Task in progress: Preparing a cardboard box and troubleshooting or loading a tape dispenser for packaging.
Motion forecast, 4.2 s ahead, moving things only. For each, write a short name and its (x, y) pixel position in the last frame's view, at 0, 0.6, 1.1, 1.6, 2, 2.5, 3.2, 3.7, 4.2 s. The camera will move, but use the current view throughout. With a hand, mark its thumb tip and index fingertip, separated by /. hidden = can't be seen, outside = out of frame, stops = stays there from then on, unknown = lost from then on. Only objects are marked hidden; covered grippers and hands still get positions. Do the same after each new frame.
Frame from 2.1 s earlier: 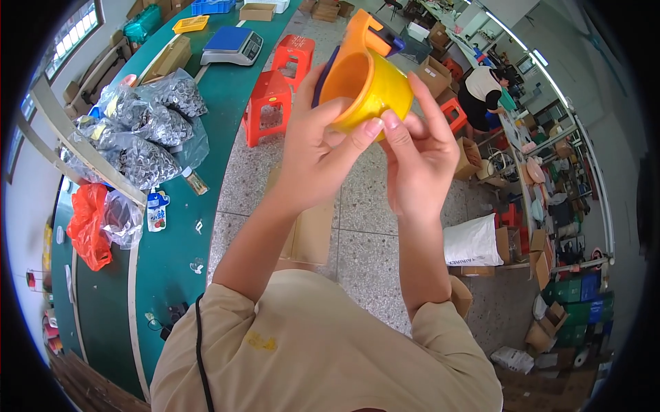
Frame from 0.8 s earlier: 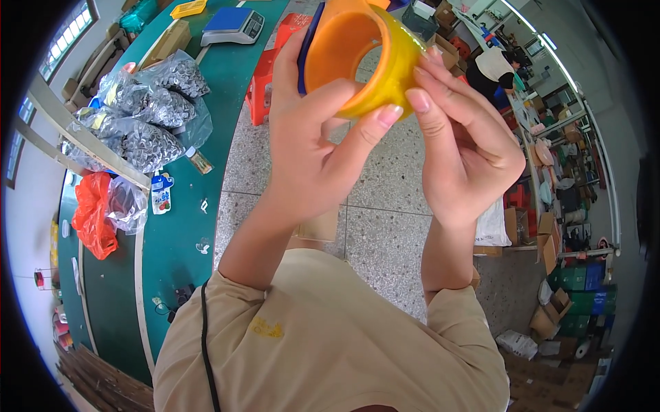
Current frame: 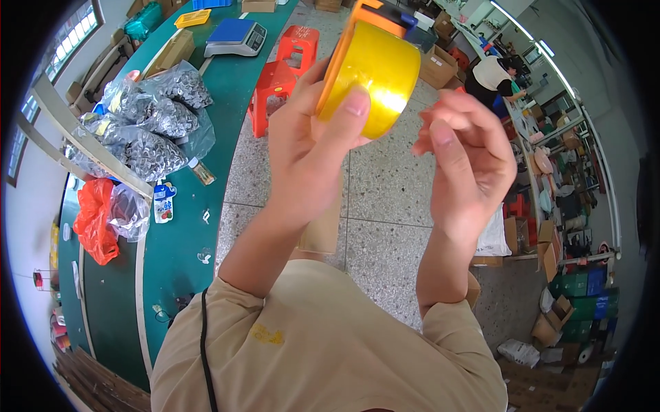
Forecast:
orange and blue tape dispenser with yellow tape roll: (369, 70) (385, 61) (382, 58) (419, 64) (424, 69) (414, 61) (421, 62) (423, 65) (417, 66)
left hand: (361, 99)/(373, 77) (375, 124)/(373, 86) (399, 130)/(385, 98) (435, 138)/(422, 107) (439, 152)/(422, 126) (431, 142)/(404, 127) (438, 145)/(404, 135) (441, 150)/(400, 124) (426, 142)/(399, 137)
right hand: (431, 128)/(445, 91) (432, 124)/(420, 91) (439, 118)/(414, 85) (464, 130)/(440, 101) (475, 140)/(453, 107) (464, 140)/(453, 98) (465, 143)/(450, 107) (463, 150)/(450, 105) (461, 140)/(443, 103)

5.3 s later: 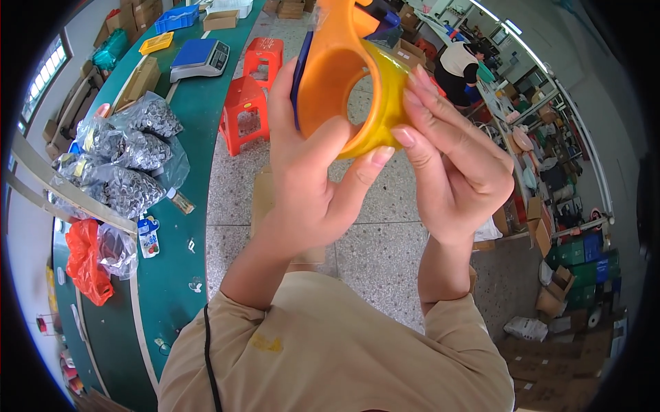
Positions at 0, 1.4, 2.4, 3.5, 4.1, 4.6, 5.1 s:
orange and blue tape dispenser with yellow tape roll: (353, 82) (344, 96) (326, 94) (384, 122) (391, 123) (389, 120) (394, 133)
left hand: (382, 151)/(358, 135) (378, 162)/(359, 150) (356, 147)/(333, 134) (371, 168)/(361, 144) (377, 184)/(375, 149) (372, 187)/(377, 152) (373, 198)/(379, 166)
right hand: (396, 126)/(407, 96) (401, 136)/(412, 119) (387, 130)/(396, 110) (406, 163)/(391, 131) (425, 161)/(403, 155) (420, 168)/(403, 147) (420, 190)/(412, 159)

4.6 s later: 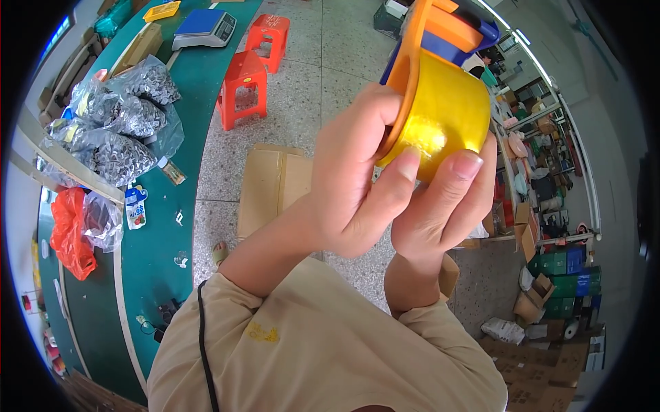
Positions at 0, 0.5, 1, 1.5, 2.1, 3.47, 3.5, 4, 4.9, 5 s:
orange and blue tape dispenser with yellow tape roll: (437, 95) (443, 107) (425, 86) (404, 87) (399, 84) (381, 77) (381, 79) (419, 79) (443, 94) (440, 93)
left hand: (413, 158)/(421, 123) (416, 168)/(422, 138) (402, 145)/(408, 119) (389, 145)/(391, 111) (380, 130)/(381, 116) (378, 94)/(378, 78) (383, 100)/(378, 77) (422, 140)/(407, 85) (303, 68)/(328, 55) (326, 76)/(346, 60)
right hand: (465, 144)/(442, 125) (464, 166)/(452, 137) (465, 132)/(428, 133) (421, 126)/(408, 143) (406, 127)/(398, 138) (379, 127)/(382, 102) (380, 130)/(383, 102) (397, 157)/(427, 117) (424, 163)/(456, 123) (422, 161)/(454, 121)

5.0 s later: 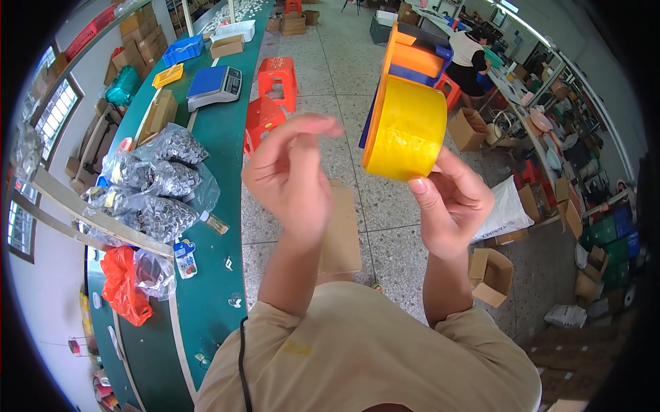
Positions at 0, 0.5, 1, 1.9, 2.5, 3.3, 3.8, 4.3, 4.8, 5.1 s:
orange and blue tape dispenser with yellow tape roll: (406, 115) (412, 111) (415, 112) (418, 113) (418, 109) (420, 115) (436, 130) (431, 127) (429, 127) (436, 135)
left hand: (304, 135)/(313, 119) (365, 147)/(359, 125) (409, 175)/(407, 136) (400, 173)/(399, 137) (398, 165)/(398, 137) (402, 166)/(404, 138) (396, 159)/(423, 145) (385, 150)/(415, 136) (393, 166)/(420, 137) (406, 175)/(428, 153)
right hand: (406, 183)/(426, 137) (409, 180)/(430, 136) (405, 189)/(428, 145) (401, 195)/(428, 149) (402, 193)/(430, 146) (406, 196)/(433, 151) (470, 161)/(456, 160) (424, 179)/(449, 141) (444, 166)/(446, 150) (466, 167)/(450, 170)

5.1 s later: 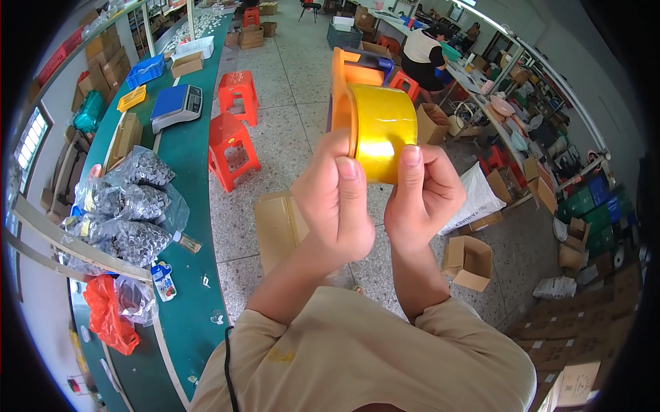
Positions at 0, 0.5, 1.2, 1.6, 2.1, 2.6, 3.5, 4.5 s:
orange and blue tape dispenser with yellow tape roll: (375, 122) (376, 148) (372, 145) (381, 140) (378, 139) (373, 144) (366, 132) (369, 128)
left hand: (347, 162)/(370, 140) (327, 157)/(356, 131) (409, 196)/(377, 141) (422, 214)/(385, 139) (420, 216)/(385, 138) (420, 223)/(386, 145) (327, 146)/(369, 105) (367, 156)/(361, 114)
right hand: (409, 148)/(396, 154) (391, 175)/(391, 159) (401, 177)/(399, 138) (419, 165)/(409, 147) (406, 182)/(405, 145) (400, 194)/(404, 143) (379, 163)/(385, 119) (389, 168)/(396, 114)

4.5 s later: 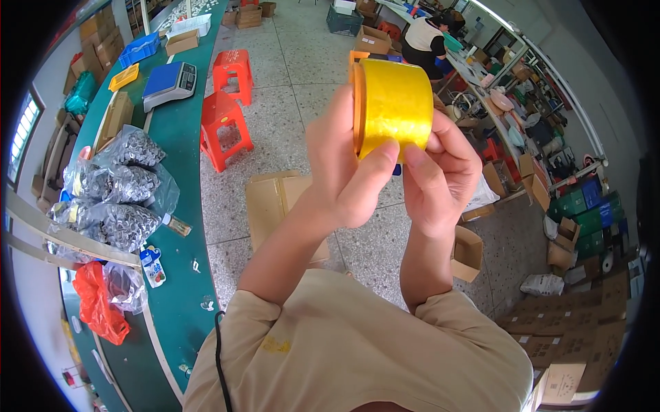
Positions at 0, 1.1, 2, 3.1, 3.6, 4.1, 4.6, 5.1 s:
orange and blue tape dispenser with yellow tape roll: (392, 108) (371, 111) (374, 99) (379, 99) (377, 97) (371, 112) (358, 160) (357, 133)
left hand: (390, 139)/(382, 92) (384, 165)/(364, 103) (382, 140)/(365, 85) (383, 135)/(374, 98) (378, 136)/(369, 101) (369, 135)/(361, 113) (313, 120)/(301, 103) (345, 158)/(349, 138)
right hand: (409, 154)/(420, 97) (374, 176)/(400, 110) (378, 157)/(401, 95) (388, 156)/(409, 97) (384, 158)/(407, 98) (393, 156)/(415, 107) (351, 193)/(374, 148) (336, 161)/(376, 138)

